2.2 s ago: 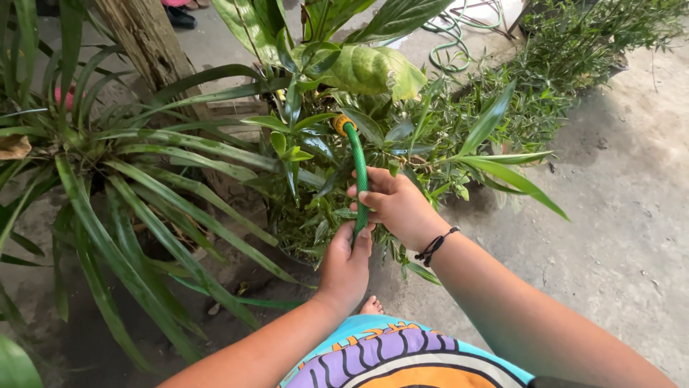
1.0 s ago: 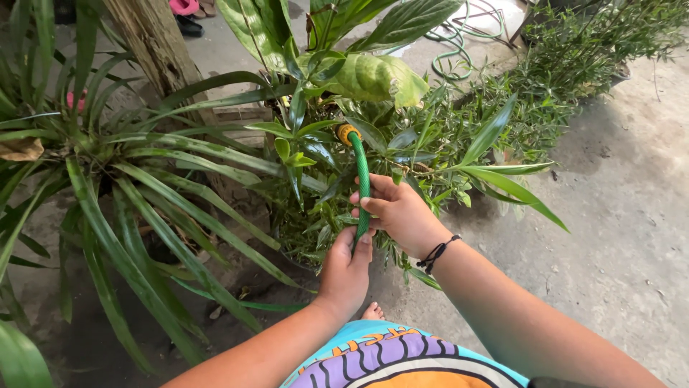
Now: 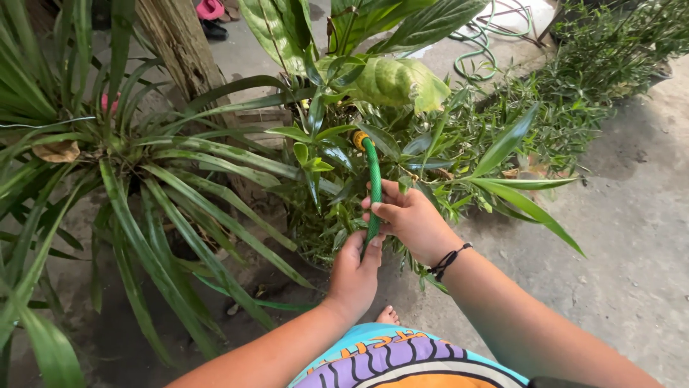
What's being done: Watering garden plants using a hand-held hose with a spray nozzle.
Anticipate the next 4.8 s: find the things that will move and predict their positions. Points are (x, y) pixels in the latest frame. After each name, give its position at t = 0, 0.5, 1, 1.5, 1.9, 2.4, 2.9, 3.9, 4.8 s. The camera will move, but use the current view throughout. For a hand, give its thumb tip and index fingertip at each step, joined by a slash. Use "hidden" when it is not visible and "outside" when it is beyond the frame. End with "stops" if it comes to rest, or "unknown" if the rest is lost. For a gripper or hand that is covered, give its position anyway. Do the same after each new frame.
green garden hose with orange spray nozzle: (375, 176) (378, 172) (380, 170) (382, 171) (384, 170) (379, 171) (374, 152) (382, 133) (386, 142)
left hand: (379, 240)/(383, 243) (383, 239)/(388, 235) (386, 240)/(390, 234) (387, 242)/(389, 237) (388, 241)/(391, 238) (386, 240)/(389, 233) (376, 228)/(377, 232) (364, 244)/(363, 226) (366, 248)/(367, 228)
right hand: (375, 206)/(366, 194) (380, 204)/(368, 185) (383, 206)/(370, 180) (385, 207)/(374, 183) (387, 206)/(376, 181) (382, 204)/(372, 179) (379, 174)/(366, 155) (384, 151)/(370, 135) (388, 155)/(376, 142)

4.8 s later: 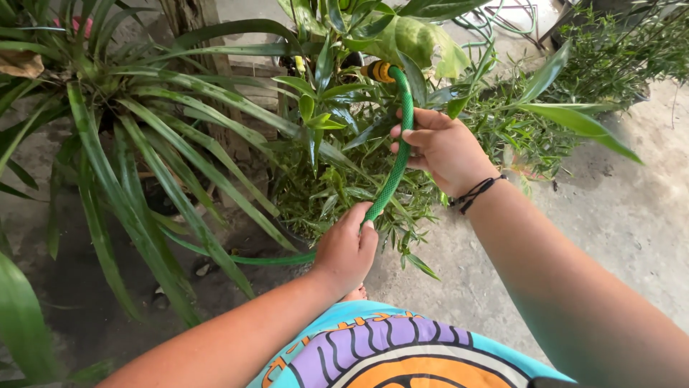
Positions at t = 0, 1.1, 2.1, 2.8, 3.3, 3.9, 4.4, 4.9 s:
green garden hose with orange spray nozzle: (407, 119) (401, 122) (399, 124) (399, 125) (398, 127) (398, 127) (398, 127) (391, 124)
right hand: (407, 133)/(395, 117) (401, 137)/(392, 123) (399, 137)/(388, 125) (398, 138)/(388, 127) (397, 141)/(388, 130) (397, 141)/(388, 130) (397, 141)/(387, 129) (391, 140)/(379, 123)

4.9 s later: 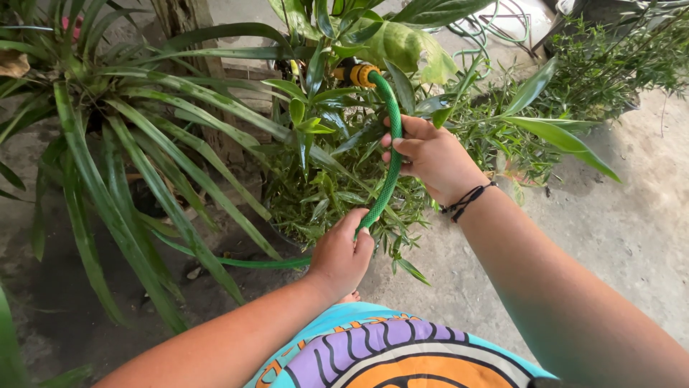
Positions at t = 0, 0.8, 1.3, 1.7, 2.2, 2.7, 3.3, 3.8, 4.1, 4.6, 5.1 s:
green garden hose with orange spray nozzle: (395, 125) (397, 132) (435, 140) (556, 181) (540, 206) (499, 214) (488, 226) (506, 187) (521, 146) (534, 96) (530, 90)
left hand: (366, 232)/(365, 212) (364, 238)/(365, 217) (368, 256)/(376, 232) (415, 269)/(429, 249) (449, 276)/(453, 259) (434, 282)/(437, 267) (426, 291)/(429, 276) (428, 247)/(431, 234) (472, 198)/(465, 186) (524, 126)/(506, 123) (521, 107)/(510, 107)
right hand: (395, 141)/(383, 124) (397, 148)/(386, 130) (433, 165)/(422, 138) (537, 220)/(538, 179) (530, 234)/(530, 213) (495, 240)/(492, 223) (485, 235)/(481, 235) (511, 199)/(505, 191) (522, 157)/(514, 148) (527, 110)/(515, 106) (519, 107)/(507, 103)

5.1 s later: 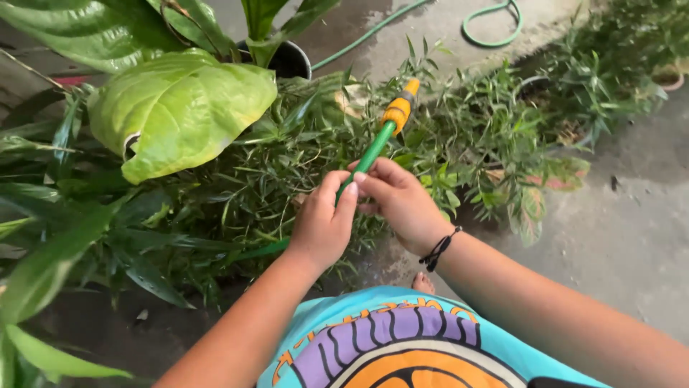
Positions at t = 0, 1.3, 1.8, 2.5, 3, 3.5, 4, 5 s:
green garden hose with orange spray nozzle: (374, 150) (327, 129) (331, 135) (325, 136) (331, 132) (334, 135) (333, 128) (341, 134)
left hand: (352, 188)/(354, 179) (335, 143)/(318, 161) (336, 142)/(324, 168) (334, 143)/(321, 173) (339, 140)/(327, 172) (343, 143)/(328, 176) (342, 137)/(328, 169) (349, 141)/(336, 175)
right hand: (361, 178)/(350, 173) (388, 233)/(379, 231) (402, 221)/(396, 224) (405, 220)/(422, 231) (395, 241)/(412, 248) (395, 246)/(407, 252) (396, 249)/(406, 254) (397, 189)/(402, 205)

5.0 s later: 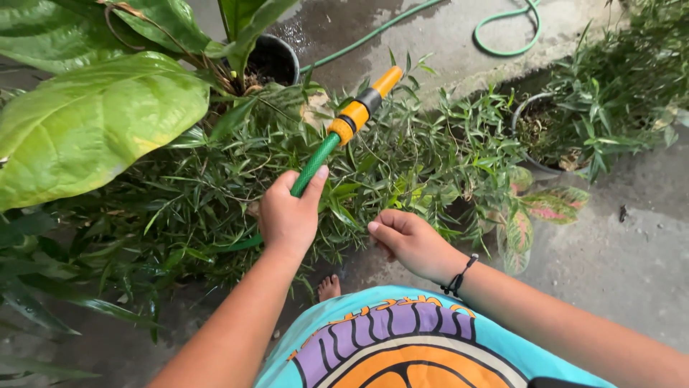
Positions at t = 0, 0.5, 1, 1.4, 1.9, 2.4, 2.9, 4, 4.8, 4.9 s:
green garden hose with orange spray nozzle: (318, 160) (319, 162) (317, 165) (317, 164) (311, 178) (326, 221) (351, 260) (361, 273) (275, 120) (275, 114)
left hand: (324, 170)/(306, 201) (325, 172)/(309, 203) (325, 174)/(309, 204) (324, 173)/(308, 204) (318, 192)/(305, 218) (330, 235)/(315, 254) (341, 284)/(328, 283) (347, 298)/(331, 296) (247, 147)/(256, 178) (242, 140)/(250, 172)
right hand: (372, 226)/(375, 243) (371, 225)/(375, 245) (367, 231)/(377, 248) (367, 231)/(374, 248) (417, 150)/(414, 141) (401, 124)/(402, 110) (398, 159)/(395, 158) (395, 147)/(389, 143) (403, 48)/(383, 74) (410, 51)/(388, 81)

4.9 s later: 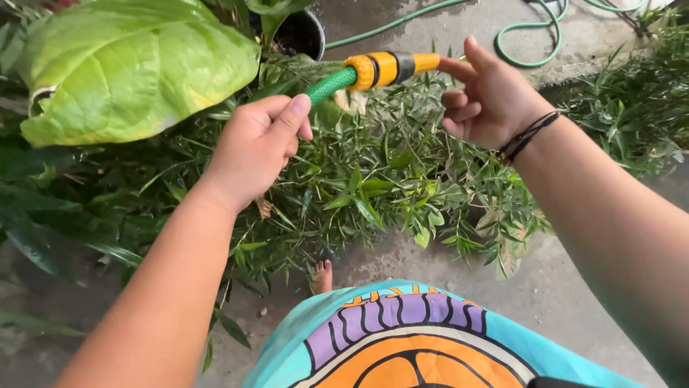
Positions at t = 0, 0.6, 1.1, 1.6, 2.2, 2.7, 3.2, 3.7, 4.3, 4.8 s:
green garden hose with orange spray nozzle: (329, 85) (334, 125) (357, 226) (347, 234) (328, 227) (326, 227) (327, 226) (333, 240) (333, 241) (325, 243)
left hand: (304, 106)/(303, 141) (315, 146)/(311, 178) (353, 243)/(336, 263) (338, 256)/(336, 270) (317, 252)/(314, 271) (315, 250)/(313, 270) (316, 249)/(313, 270) (325, 259)/(323, 271) (325, 261)/(323, 272) (316, 269)/(314, 280)
right hand: (471, 41)/(441, 68) (436, 93)/(424, 104) (409, 147)/(402, 142) (399, 148)/(399, 139) (387, 138)/(391, 130) (386, 140)/(391, 131) (387, 143)/(392, 135) (387, 168)/(386, 167) (382, 166)/(379, 163) (372, 161)/(370, 157)

